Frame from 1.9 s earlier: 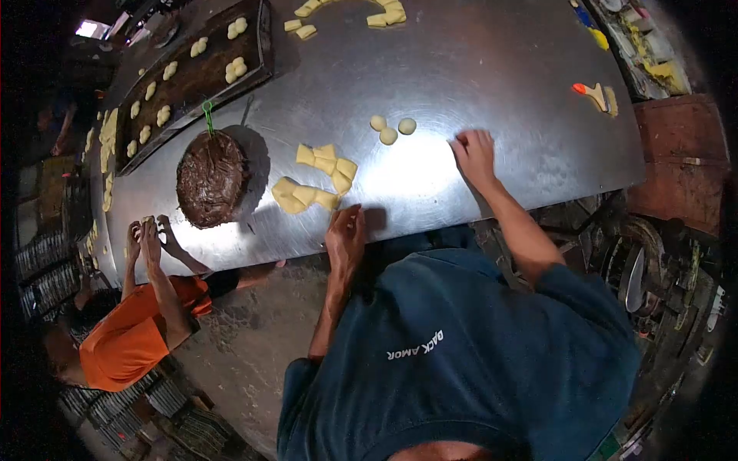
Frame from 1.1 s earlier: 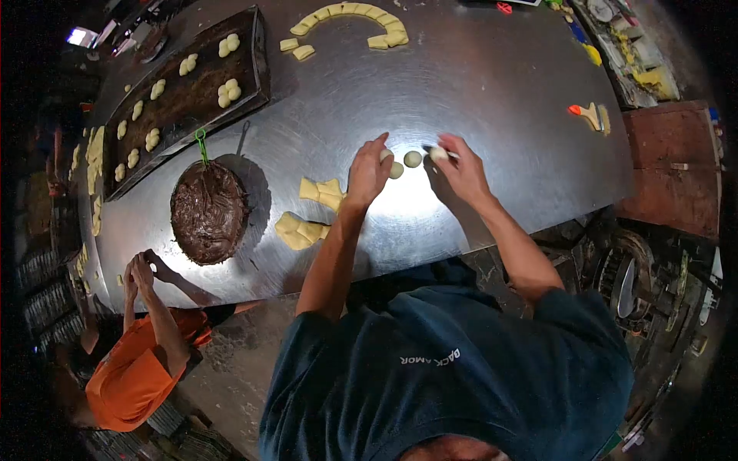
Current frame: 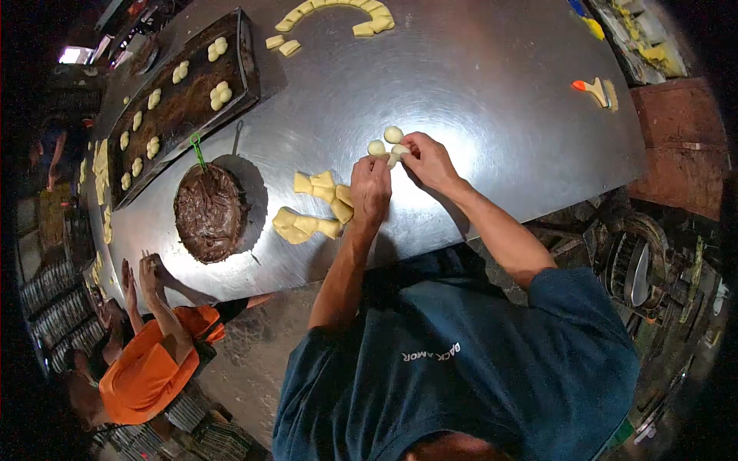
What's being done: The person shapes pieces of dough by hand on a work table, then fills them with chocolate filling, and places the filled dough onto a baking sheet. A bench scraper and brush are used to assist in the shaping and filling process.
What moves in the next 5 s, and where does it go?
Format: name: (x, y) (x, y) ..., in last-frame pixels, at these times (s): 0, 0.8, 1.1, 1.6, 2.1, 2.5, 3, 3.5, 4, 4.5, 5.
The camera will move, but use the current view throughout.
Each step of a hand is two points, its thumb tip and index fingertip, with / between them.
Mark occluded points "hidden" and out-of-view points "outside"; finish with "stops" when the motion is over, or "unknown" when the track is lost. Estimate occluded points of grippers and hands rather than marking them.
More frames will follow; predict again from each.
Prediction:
cluster of dough balls: (390, 146) (391, 152) (406, 176) (396, 181) (406, 177) (409, 187) stops
row of cut dough pieces: (334, 3) (334, 3) (334, 3) (334, 3) (334, 3) (334, 3) (334, 3) (315, 6) (289, 149) (284, 145) (284, 145)
piece of dough: hidden hidden hidden hidden hidden hidden hidden hidden (274, 183) (231, 246) (281, 233)
left hand: (388, 167)/(387, 155) (391, 163)/(380, 128) (404, 187)/(396, 149) (316, 273)/(308, 259) (317, 276)/(312, 264) (283, 221)/(278, 205) (270, 51)/(260, 57) (308, 5)/(304, 4) (270, 184)/(263, 173) (226, 250)/(220, 236) (281, 240)/(274, 229)
right hand: (403, 153)/(405, 141) (403, 156)/(379, 124) (411, 186)/(405, 146) (393, 203)/(374, 180) (410, 193)/(397, 189) (380, 152)/(380, 119) (377, 16)/(400, 5) (316, 5)/outside (302, 118)/(298, 108) (228, 239)/(225, 227) (281, 243)/(273, 230)

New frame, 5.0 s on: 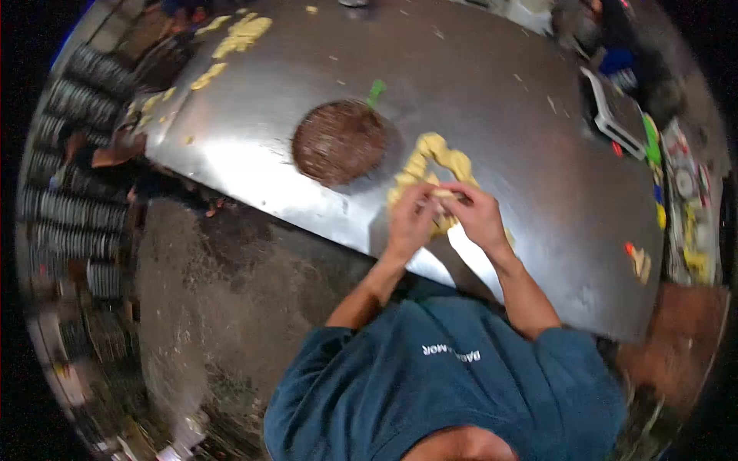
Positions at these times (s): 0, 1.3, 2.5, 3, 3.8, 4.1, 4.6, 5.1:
piece of dough: (443, 195) hidden (414, 224) (413, 233) (423, 226) (510, 255) hidden hidden
piece of dough: hidden hidden hidden hidden hidden (434, 227) (430, 219) (441, 244)
left hand: (433, 201)/(434, 190) (340, 238)/(340, 227) (400, 231)/(400, 223) (405, 232)/(408, 224) (425, 228)/(431, 217) (481, 270)/(480, 259) (433, 234)/(435, 220) (437, 242)/(438, 235)
right hand: (446, 200)/(441, 188) (339, 163)/(324, 156) (426, 235)/(425, 207) (423, 227)/(422, 219) (434, 234)/(436, 227) (514, 260)/(517, 261) (520, 271)/(520, 268) (549, 252)/(550, 253)

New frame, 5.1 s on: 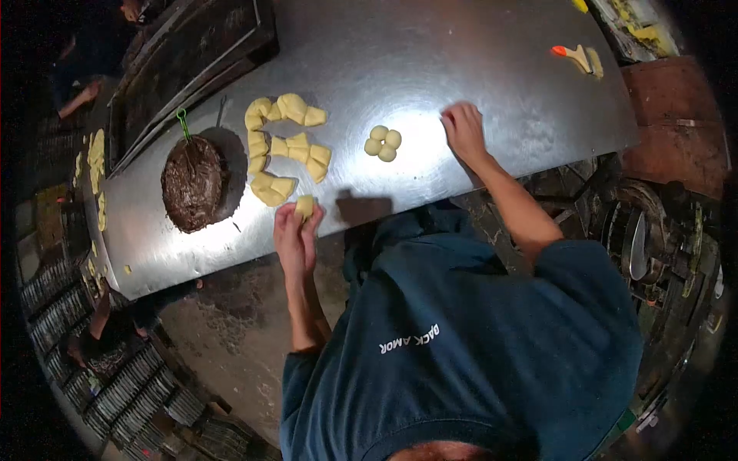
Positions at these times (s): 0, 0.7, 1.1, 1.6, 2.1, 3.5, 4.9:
piece of dough: hidden (430, 137) (393, 124) (346, 110) stops
piece of dough: (304, 207) (259, 227) (286, 216) (315, 194) (210, 192) (270, 228) (306, 190)
left hand: (295, 212)/(295, 201) (249, 227)/(250, 217) (284, 218)/(287, 209) (300, 200)/(307, 185) (256, 236)/(237, 222) (263, 232)/(260, 224) (311, 193)/(309, 172)
right hand: (445, 115)/(448, 116) (421, 140)/(423, 121) (322, 142)/(316, 121) (320, 183)/(313, 173) (214, 197)/(198, 179) (274, 222)/(268, 216) (319, 197)/(312, 193)

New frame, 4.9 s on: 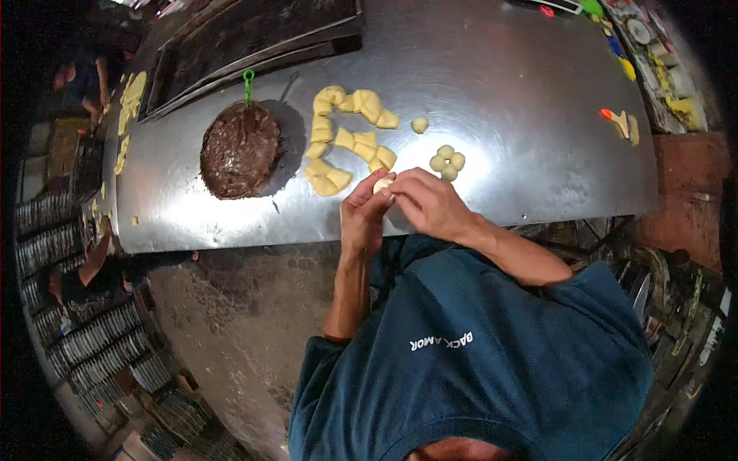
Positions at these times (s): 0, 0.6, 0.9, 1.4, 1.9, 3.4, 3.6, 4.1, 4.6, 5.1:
piece of dough: (384, 187) (498, 175) (491, 184) (436, 167) hidden (360, 175) (395, 169) (438, 169) (396, 166) (447, 169)
left hand: (386, 191)/(385, 170) (438, 198)/(436, 187) (486, 196)/(486, 174) (424, 167)/(422, 163) (420, 133)/(417, 117) (357, 183)/(347, 161) (390, 176)/(385, 163) (424, 176)/(419, 167) (386, 171)/(380, 170) (443, 123)/(449, 100)
right hand: (399, 197)/(396, 190) (504, 185)/(501, 178) (496, 174)/(490, 173) (445, 163)/(441, 158) (502, 192)/(503, 188) (395, 126)/(390, 121) (403, 154)/(380, 158) (455, 168)/(441, 153) (408, 163)/(393, 155) (507, 143)/(511, 144)

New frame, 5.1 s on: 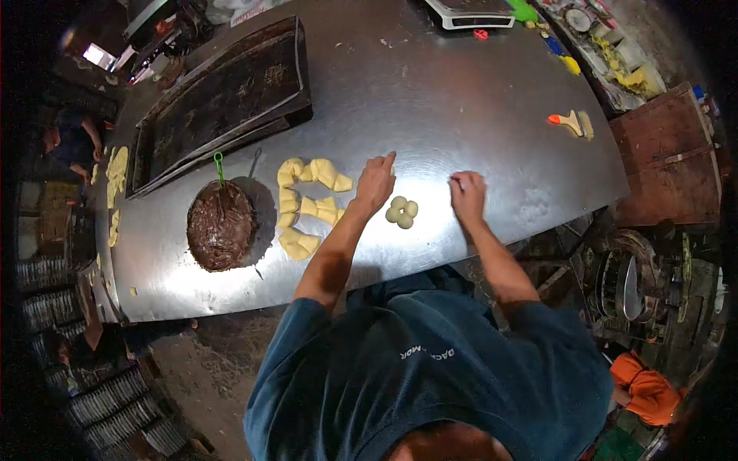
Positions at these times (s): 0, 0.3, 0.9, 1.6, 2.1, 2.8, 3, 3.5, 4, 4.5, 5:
piece of dough: (395, 220) (419, 216) (451, 211) (394, 172) stops
piece of dough: hidden hidden (341, 230) (339, 229) (349, 250) (306, 235) (331, 234) (319, 234) (230, 241) (233, 261) (294, 267)
left hand: (392, 177)/(393, 154) (382, 179)/(375, 153) (328, 244)/(323, 236) (345, 230)/(335, 230) (350, 254)/(343, 244) (306, 238)/(309, 227) (325, 237)/(327, 226) (312, 244)/(317, 228) (281, 283)/(268, 271) (256, 285)/(257, 274) (291, 275)/(288, 269)
right hand: (453, 181)/(457, 181) (460, 181)/(460, 180) (448, 212)/(446, 201) (391, 179)/(391, 158) (353, 248)/(345, 236) (333, 244)/(321, 211) (337, 233)/(333, 223) (322, 222)/(312, 208) (237, 239)/(220, 228) (236, 251)/(225, 253) (294, 249)/(289, 252)

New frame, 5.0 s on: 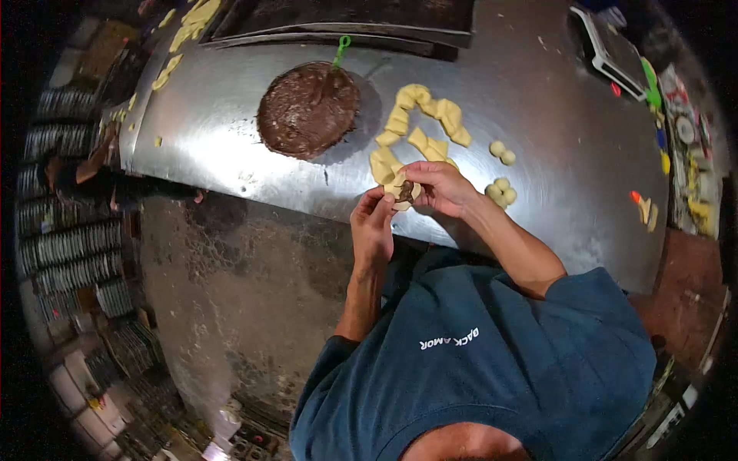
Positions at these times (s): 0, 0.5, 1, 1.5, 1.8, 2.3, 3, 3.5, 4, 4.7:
piece of dough: (401, 190) (420, 196) (369, 165) (405, 159) (465, 189) (470, 178) (542, 205) hidden hidden (540, 193)
piece of dough: (451, 169) (451, 169) (451, 169) (451, 169) (451, 169) (451, 169) (451, 169) (451, 169) (452, 170) (397, 189)
left hand: (390, 197)/(389, 189) (408, 201)/(406, 191) (362, 168)/(360, 161) (398, 163)/(405, 150) (461, 186)/(468, 174) (466, 176)/(468, 166) (513, 225)/(508, 203) (463, 219)/(457, 210) (454, 167)/(440, 172) (391, 189)/(391, 181)
right hand: (410, 172)/(398, 173) (433, 201)/(429, 183) (372, 171)/(370, 159) (416, 162)/(414, 152) (478, 192)/(477, 187) (484, 182)/(486, 178) (545, 212)/(548, 211) (543, 226)/(541, 223) (560, 185)/(560, 186) (538, 194)/(546, 181)

